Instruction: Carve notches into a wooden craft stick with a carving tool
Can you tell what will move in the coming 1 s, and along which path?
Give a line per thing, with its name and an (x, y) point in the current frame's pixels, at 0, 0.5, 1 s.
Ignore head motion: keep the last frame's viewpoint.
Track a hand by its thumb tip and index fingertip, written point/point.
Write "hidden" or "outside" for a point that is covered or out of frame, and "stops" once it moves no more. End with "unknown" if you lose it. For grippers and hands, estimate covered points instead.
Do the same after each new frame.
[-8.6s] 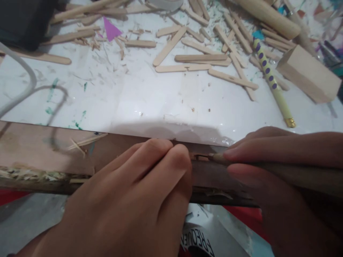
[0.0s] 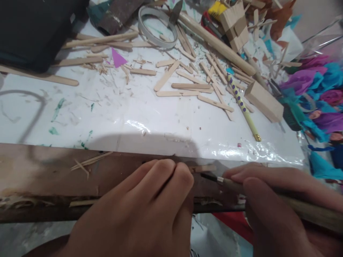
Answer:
wooden-handled carving tool: (265, 196) (246, 181) (246, 181)
left hand: (185, 189)/(189, 188) (199, 197)/(202, 187) (189, 189)/(189, 185)
right hand: (237, 172)/(231, 176) (222, 165)/(223, 175) (216, 165)/(220, 174)

